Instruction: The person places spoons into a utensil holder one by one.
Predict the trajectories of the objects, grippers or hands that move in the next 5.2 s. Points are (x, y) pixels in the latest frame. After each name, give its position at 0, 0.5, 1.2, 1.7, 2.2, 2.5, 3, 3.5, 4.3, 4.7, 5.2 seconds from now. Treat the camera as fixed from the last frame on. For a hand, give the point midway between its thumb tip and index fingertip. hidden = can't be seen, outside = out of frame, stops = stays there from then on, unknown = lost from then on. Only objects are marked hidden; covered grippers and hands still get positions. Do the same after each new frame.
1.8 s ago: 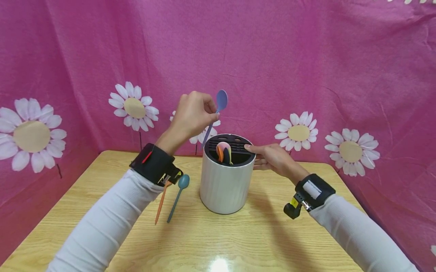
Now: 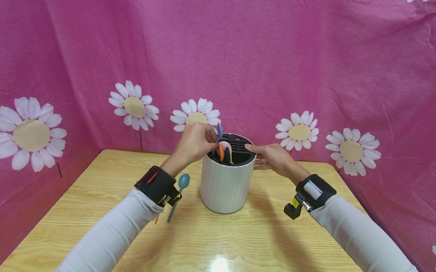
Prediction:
lavender plastic spoon: (219, 136) (220, 138) (220, 139) (221, 143) (215, 148) stops
left hand: (220, 145) (220, 146) (221, 147) (221, 148) (214, 145) (214, 145) (214, 143) (204, 142) (186, 152) (181, 164) (173, 176)

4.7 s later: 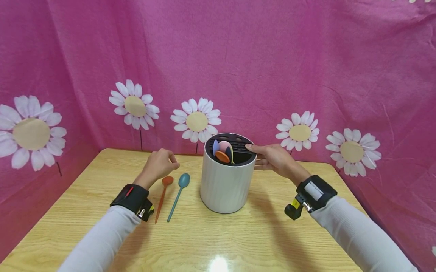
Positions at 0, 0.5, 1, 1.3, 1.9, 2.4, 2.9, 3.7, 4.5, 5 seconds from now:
left hand: (181, 164) (174, 175) (172, 178) (170, 182) (170, 187) (169, 185) stops

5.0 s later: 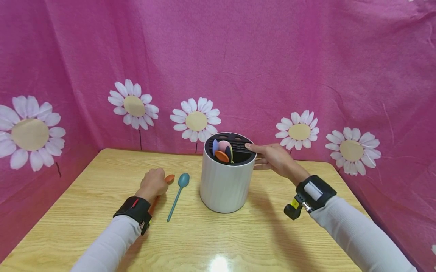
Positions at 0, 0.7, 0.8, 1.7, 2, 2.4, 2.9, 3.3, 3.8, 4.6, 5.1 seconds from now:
orange plastic spoon: (168, 181) (170, 177) (170, 176) (177, 170) (178, 168) (181, 164) (184, 158) (190, 153) (193, 148) (205, 130) (217, 112)
left hand: (169, 182) (175, 177) (175, 177) (176, 176) (177, 174) (180, 171) (182, 165) (188, 160) (192, 155) (204, 140) (214, 123)

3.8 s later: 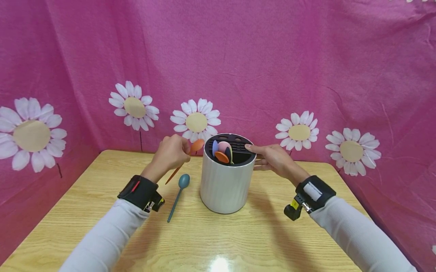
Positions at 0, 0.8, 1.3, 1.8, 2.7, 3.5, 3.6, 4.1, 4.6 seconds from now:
orange plastic spoon: (193, 149) (205, 131) (217, 113) (225, 104) (221, 124) (214, 127) (213, 128) (215, 133) (215, 135)
left hand: (192, 156) (204, 141) (214, 124) (224, 116) (221, 135) (217, 138) (216, 139) (216, 144) (216, 146)

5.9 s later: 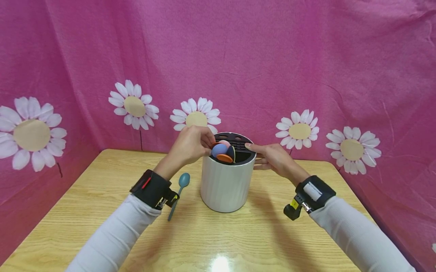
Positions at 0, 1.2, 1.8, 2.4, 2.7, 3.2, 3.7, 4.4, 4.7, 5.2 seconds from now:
left hand: (216, 148) (206, 141) (193, 158) (187, 178) (186, 183) (186, 186) (184, 186) (183, 187) (183, 187) (183, 190)

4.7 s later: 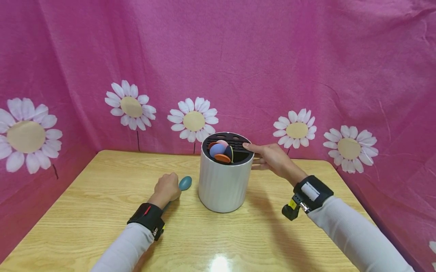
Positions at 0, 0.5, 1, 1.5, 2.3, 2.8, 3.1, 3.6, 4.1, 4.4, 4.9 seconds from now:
teal plastic spoon: (183, 187) (183, 189) (184, 188) (185, 180) (188, 160) (191, 149) (195, 141) (198, 122) (206, 101) (209, 102) (210, 119)
left hand: (181, 188) (180, 191) (181, 192) (180, 182) (186, 166) (191, 155) (194, 148) (199, 132) (208, 114) (212, 114) (213, 129)

